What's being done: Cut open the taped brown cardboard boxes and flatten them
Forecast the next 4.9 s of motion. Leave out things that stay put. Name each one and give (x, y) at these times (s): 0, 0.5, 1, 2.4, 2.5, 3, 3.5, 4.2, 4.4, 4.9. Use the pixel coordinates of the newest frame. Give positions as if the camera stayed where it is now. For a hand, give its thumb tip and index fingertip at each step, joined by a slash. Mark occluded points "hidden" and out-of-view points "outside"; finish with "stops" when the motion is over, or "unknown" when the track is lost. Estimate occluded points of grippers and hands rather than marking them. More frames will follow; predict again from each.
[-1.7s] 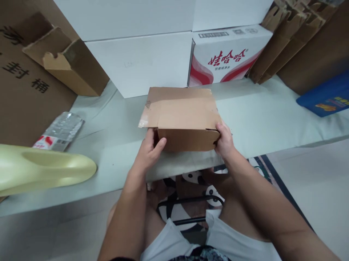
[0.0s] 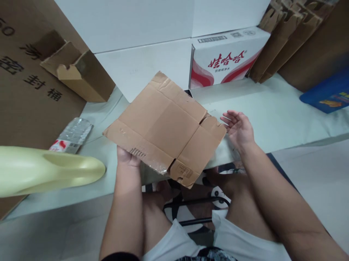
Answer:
small brown cardboard box: (165, 128) (179, 92) outside (283, 37) (283, 37) hidden hidden hidden hidden hidden
small brown cardboard box: (81, 74) (81, 74) (81, 74) (81, 74) (81, 74) (81, 74) (105, 93) (160, 138) (171, 135) (180, 137)
left hand: (116, 127)/(130, 124) (102, 131)/(115, 119) (112, 128)/(122, 125) (106, 118)/(118, 120) (103, 121)/(115, 122) (73, 133)/(100, 152) (76, 137)/(98, 152) (98, 138)/(104, 126) (115, 126)/(135, 125) (155, 121)/(151, 113)
right hand: (238, 111)/(229, 113) (219, 126)/(217, 127) (321, 104)/(313, 109) (268, 65)/(270, 62) (254, 69)/(253, 66) (105, 119)/(97, 117) unknown

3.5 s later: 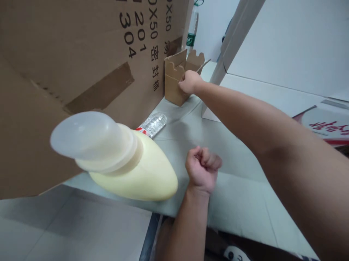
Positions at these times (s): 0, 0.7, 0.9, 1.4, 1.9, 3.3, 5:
small brown cardboard box: (209, 102) (287, 191) (297, 192) (314, 202) (265, 171) (318, 186) (321, 189)
left hand: (203, 144)/(201, 165) (248, 167)/(249, 152) (269, 162)/(269, 164) (298, 172)/(290, 159) (255, 157)/(260, 151) (346, 248)/(341, 221) (343, 246)/(333, 220)

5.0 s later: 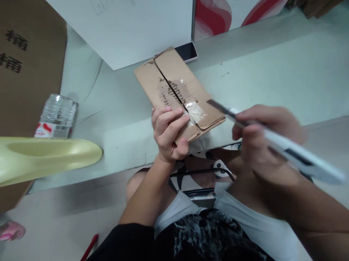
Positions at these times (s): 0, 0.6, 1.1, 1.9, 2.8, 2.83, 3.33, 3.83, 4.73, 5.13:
white utility knife: hidden (221, 158) (226, 156) (231, 148) (247, 159) (247, 159) (239, 155) (255, 172) (249, 163) (248, 160)
left hand: (184, 140)/(191, 120) (185, 141)/(189, 121) (185, 141)/(189, 122) (185, 141)/(188, 123) (185, 142)/(187, 123) (186, 142)/(188, 123) (185, 141)/(188, 123) (198, 143)/(177, 119) (195, 141)/(179, 120) (195, 141)/(180, 121)

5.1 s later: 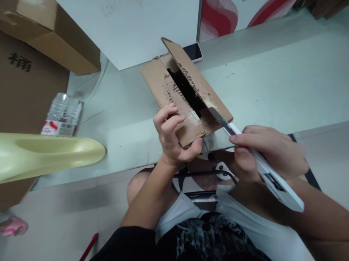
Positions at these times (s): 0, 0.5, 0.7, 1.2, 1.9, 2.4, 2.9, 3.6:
small brown cardboard box: (187, 93) (187, 95) (186, 95) (186, 95) (187, 94) (187, 94) (187, 95) (174, 89)
white utility knife: (258, 162) (252, 158) (244, 150) (253, 154) (241, 164) (241, 156) (233, 159) (253, 122)
left hand: (200, 141)/(185, 120) (201, 140)/(186, 119) (202, 140)/(187, 119) (199, 139)/(197, 118) (195, 138)/(197, 120) (202, 137)/(197, 118) (201, 136)/(195, 122) (167, 127)/(148, 103)
right hand: (233, 145)/(223, 147) (226, 140)/(218, 141) (223, 136)/(217, 134) (225, 143)/(214, 127) (220, 139)/(207, 134) (217, 139)/(216, 138) (211, 141)/(213, 142) (227, 113)/(230, 106)

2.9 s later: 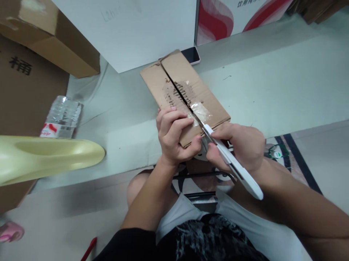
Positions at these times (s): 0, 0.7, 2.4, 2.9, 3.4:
small brown cardboard box: (185, 97) (172, 92) (183, 110) (160, 105) (172, 36)
white utility knife: (230, 159) (248, 123) hidden hidden hidden
left hand: (199, 137)/(193, 123) (166, 128)/(147, 105) unknown
right hand: (209, 142)/(211, 143) (224, 114)/(227, 107) (247, 92)/(231, 88) (223, 97)/(235, 85) (227, 105)/(226, 111)

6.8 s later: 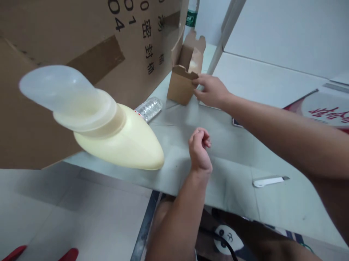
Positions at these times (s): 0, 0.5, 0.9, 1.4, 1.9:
small brown cardboard box: (185, 71) (277, 171) (290, 184) (299, 178) (288, 168)
left hand: (202, 130)/(205, 139) (225, 132)/(219, 118) (253, 139)/(246, 126) (261, 148)/(253, 135) (262, 147)/(251, 138)
right hand: (194, 91)/(190, 90) outside outside outside (335, 198)/outside

